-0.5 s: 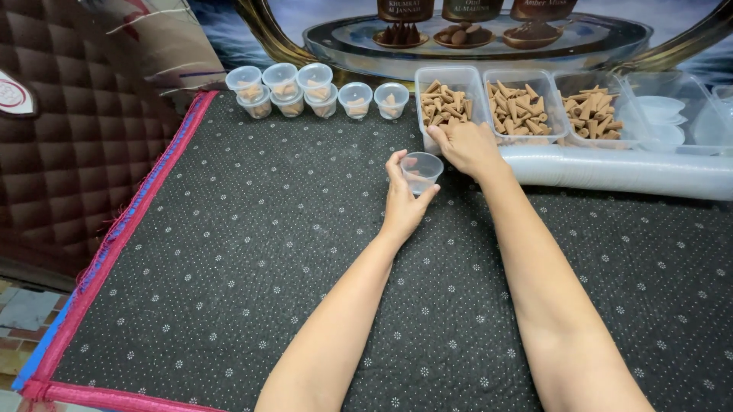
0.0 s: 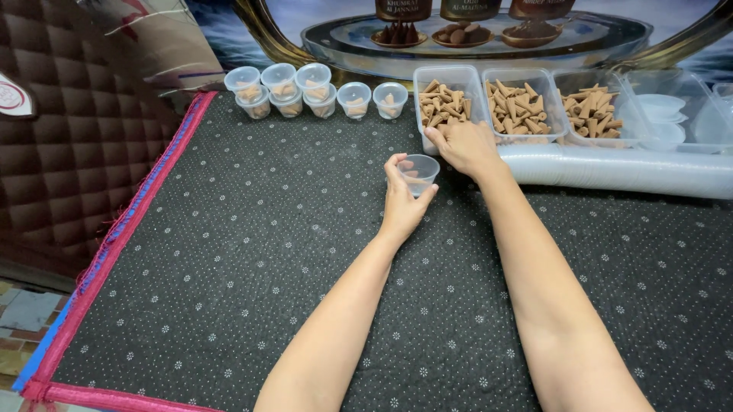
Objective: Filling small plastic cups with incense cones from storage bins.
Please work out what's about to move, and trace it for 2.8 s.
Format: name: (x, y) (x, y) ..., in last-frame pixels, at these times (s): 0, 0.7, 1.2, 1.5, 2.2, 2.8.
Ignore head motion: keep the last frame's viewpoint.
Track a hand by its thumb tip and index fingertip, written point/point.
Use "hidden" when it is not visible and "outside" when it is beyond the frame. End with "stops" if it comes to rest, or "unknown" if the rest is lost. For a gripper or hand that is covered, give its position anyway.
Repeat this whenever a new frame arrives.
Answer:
brown incense cone: hidden hidden (434, 122) (421, 165) hidden hidden
right hand: (426, 127)/(440, 146) (425, 128)/(442, 143) (439, 130)/(439, 119) (428, 168)/(424, 162) (430, 183)/(425, 181) (427, 180)/(427, 181)

